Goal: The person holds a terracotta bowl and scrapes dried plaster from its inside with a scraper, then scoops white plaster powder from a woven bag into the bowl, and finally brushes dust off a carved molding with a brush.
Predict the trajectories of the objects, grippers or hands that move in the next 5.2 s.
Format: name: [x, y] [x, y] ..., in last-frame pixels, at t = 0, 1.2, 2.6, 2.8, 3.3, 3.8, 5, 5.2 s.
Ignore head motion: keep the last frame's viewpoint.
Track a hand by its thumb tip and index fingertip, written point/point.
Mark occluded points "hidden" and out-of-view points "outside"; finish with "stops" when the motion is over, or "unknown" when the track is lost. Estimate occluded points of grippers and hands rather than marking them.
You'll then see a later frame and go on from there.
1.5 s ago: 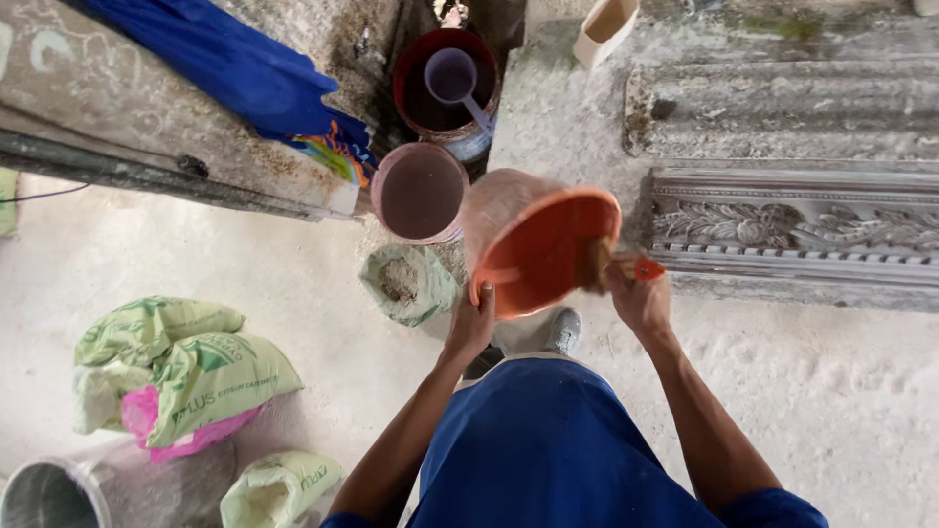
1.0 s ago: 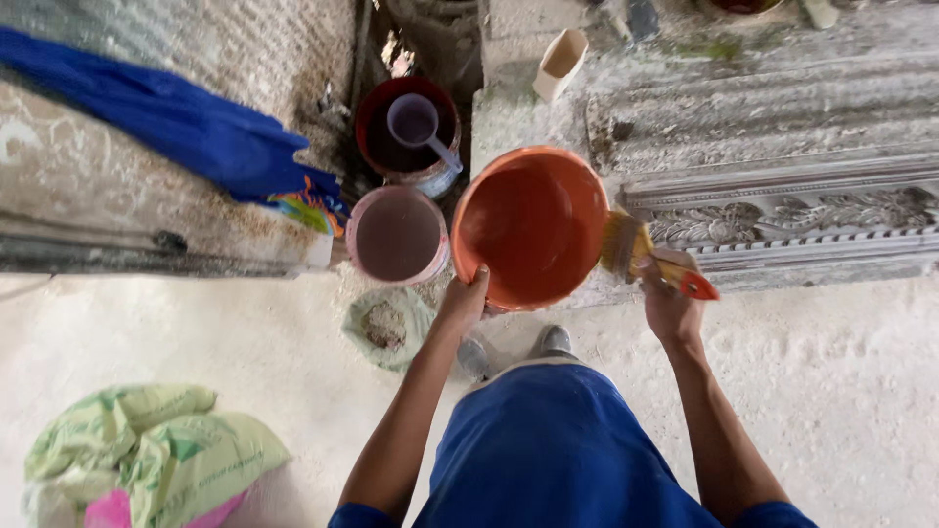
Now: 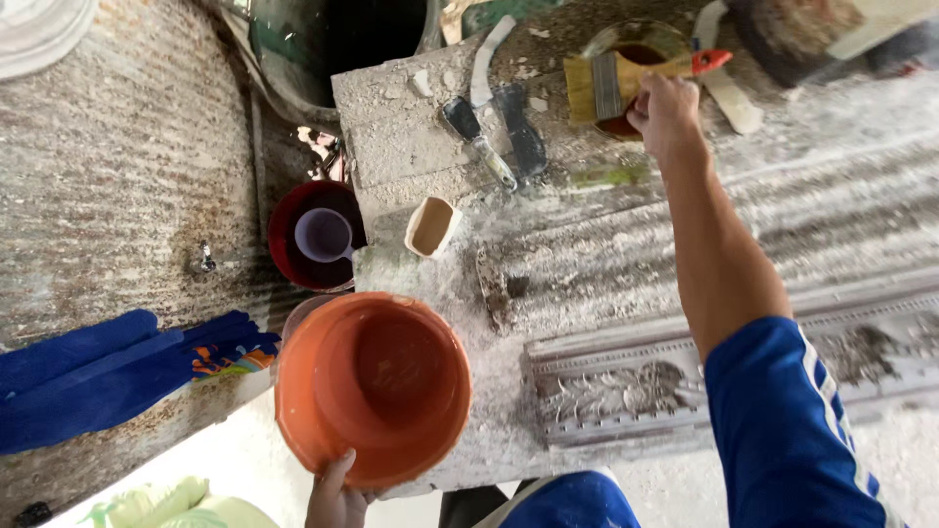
orange terracotta-colored bowl: [373, 389] [327, 435] [340, 341] [331, 333] [326, 359] [327, 392] [333, 404] [327, 393]
purple plastic water dipper: [323, 236] [332, 230] [311, 251] [306, 268] [301, 303] [299, 374] [320, 242] [303, 263]
left hand: [348, 453]/[343, 425] [315, 491]/[323, 476] [327, 380]/[328, 377] [324, 370]/[320, 362] [320, 402]/[314, 389] [327, 429]/[328, 415] [327, 441]/[333, 428] [326, 429]/[334, 414]
right hand: [645, 79]/[646, 81] [363, 268]/[372, 272] [341, 257]/[363, 249] [343, 276]/[363, 260] [349, 322]/[354, 300] [352, 372]/[353, 364] [357, 252]/[372, 258] [345, 277]/[360, 269]

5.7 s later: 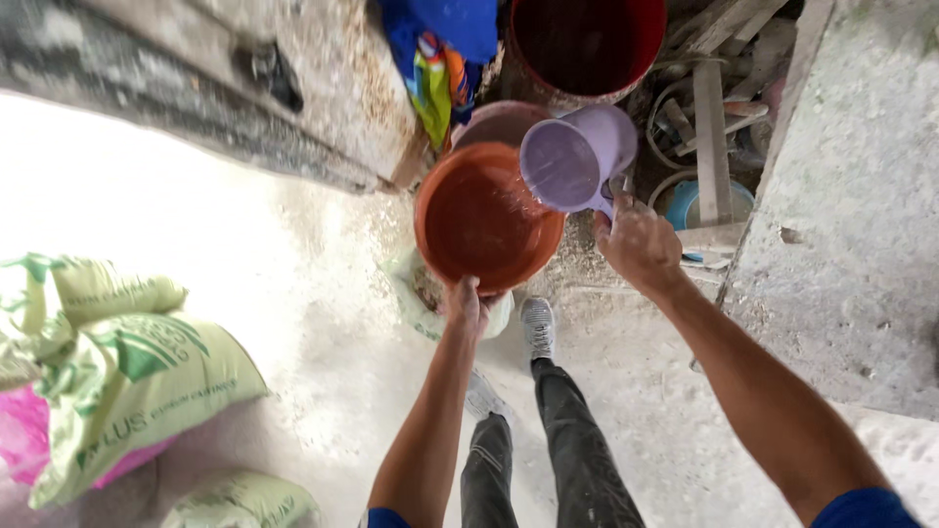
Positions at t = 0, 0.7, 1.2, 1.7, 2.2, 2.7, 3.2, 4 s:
orange terracotta-colored bowl: [487, 219] [479, 223] [480, 232] [477, 235] [390, 345] [245, 456] [217, 435] [203, 438]
purple plastic water dipper: [575, 160] [561, 179] [594, 35] [588, 25] hidden hidden hidden hidden
open green sack of plaster powder with rolled rim: [239, 505] [239, 505] [239, 505] [239, 505] [239, 505] [239, 505] [239, 505] outside
left hand: [478, 268]/[463, 247] [473, 276]/[456, 254] [466, 277]/[460, 265] [454, 276]/[448, 277] [365, 386]/[366, 384] [248, 485]/[255, 479] [220, 456]/[221, 461] outside
right hand: [600, 219]/[624, 194] [571, 260]/[585, 241] [587, 97]/[586, 97] [473, 174]/[495, 163] [421, 273]/[439, 264] [266, 393]/[281, 380] [233, 383]/[244, 377] outside

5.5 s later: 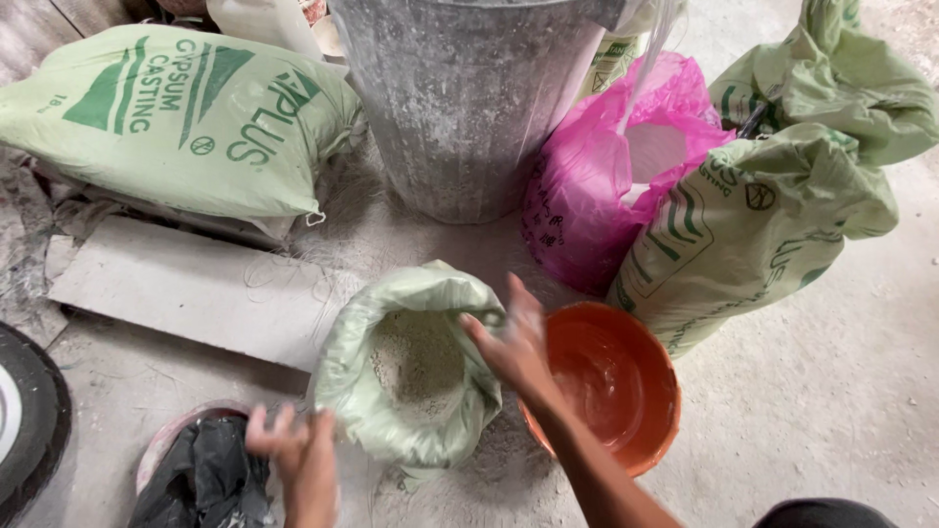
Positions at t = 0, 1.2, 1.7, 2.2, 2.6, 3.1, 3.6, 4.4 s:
open green sack of plaster powder with rolled rim: [409, 367] [423, 364] [432, 355] [435, 352] [444, 356] [438, 358] [442, 359] [437, 375]
left hand: [325, 420]/[266, 416] [385, 299]/[358, 286] [382, 397]/[332, 397] [377, 402]/[377, 400] [387, 401]/[388, 388] [375, 406]/[375, 390] [383, 402]/[376, 392] [392, 424]/[396, 416]
right hand: [467, 325]/[517, 280] [443, 374]/[448, 365] [390, 351]/[393, 331] [385, 381]/[392, 364] [406, 389]/[406, 411] [464, 320]/[424, 341] [607, 340]/[577, 333] [419, 335]/[423, 333]

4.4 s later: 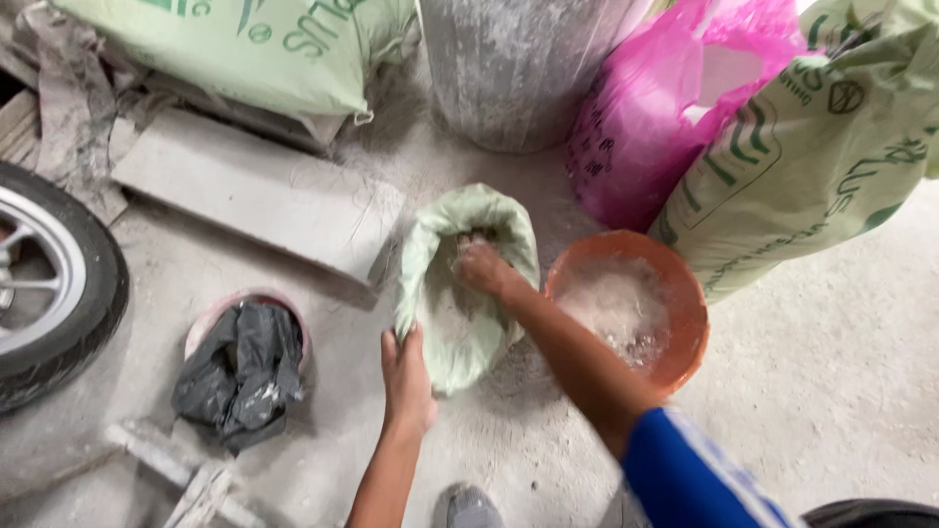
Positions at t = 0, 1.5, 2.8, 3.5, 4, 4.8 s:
left hand: [417, 328]/[421, 324] [413, 307]/[414, 306] [418, 319]/[423, 317] [431, 310]/[435, 311] [420, 310]/[427, 312] [430, 305]/[431, 301]
right hand: [449, 258]/[453, 258] [631, 269]/[609, 271] [440, 292]/[452, 286] [481, 278]/[456, 296] [602, 234]/[580, 254] [637, 301]/[638, 284]

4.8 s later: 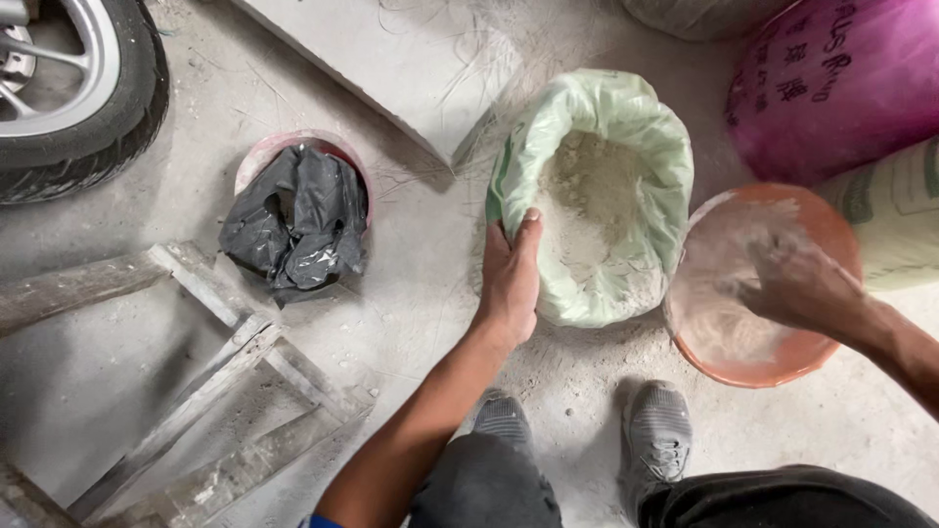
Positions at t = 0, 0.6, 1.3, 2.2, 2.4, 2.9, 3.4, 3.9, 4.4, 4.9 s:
open green sack of plaster powder with rolled rim: [593, 198] [568, 173] [565, 175] [572, 185] [573, 191] [575, 193] [590, 178] [576, 185] [577, 193] [575, 193]
left hand: [532, 215]/[524, 206] [531, 221]/[479, 220] [516, 217]/[505, 213] [526, 221]/[520, 218] [526, 229]/[514, 219] [583, 261]/[532, 273] [581, 244]/[545, 243] [557, 263]/[543, 260] [574, 257]/[547, 245] [563, 266]/[548, 255]
right hand: [751, 267]/[758, 247] [496, 176]/[494, 155] [498, 215]/[488, 201] [526, 226]/[509, 238] [581, 186]/[556, 195] [746, 229]/[717, 230] [719, 226]/[730, 199] [517, 174]/[508, 144] [526, 239]/[503, 231] [698, 183]/[677, 193]

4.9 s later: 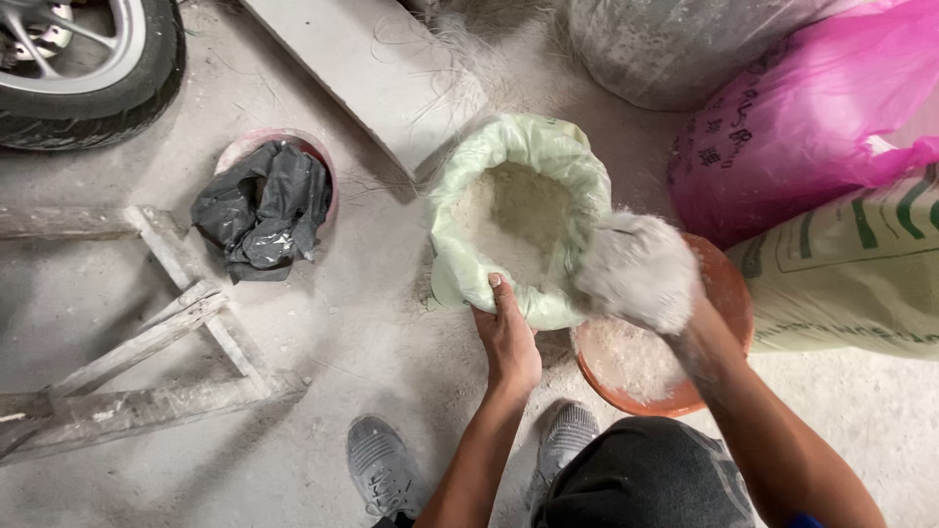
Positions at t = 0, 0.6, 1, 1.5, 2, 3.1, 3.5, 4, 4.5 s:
open green sack of plaster powder with rolled rim: [519, 221] [509, 216] [523, 225] [526, 238] [522, 236] [517, 221] [530, 228] [532, 234] [531, 246]
left hand: [497, 282]/[493, 275] [476, 265]/[452, 271] [472, 256]/[464, 244] [479, 267]/[473, 255] [476, 261]/[467, 250] [452, 239]/[451, 237] [481, 247]/[470, 243] [486, 267]/[487, 259] [480, 290]/[479, 291]
right hand: [608, 221]/[587, 226] [661, 305]/[655, 327] [514, 232]/[500, 215] [455, 232]/[464, 229] [514, 239]/[484, 246] [659, 316]/[657, 299] [635, 264]/[622, 252] [492, 249]/[498, 246] [486, 291]/[492, 286]

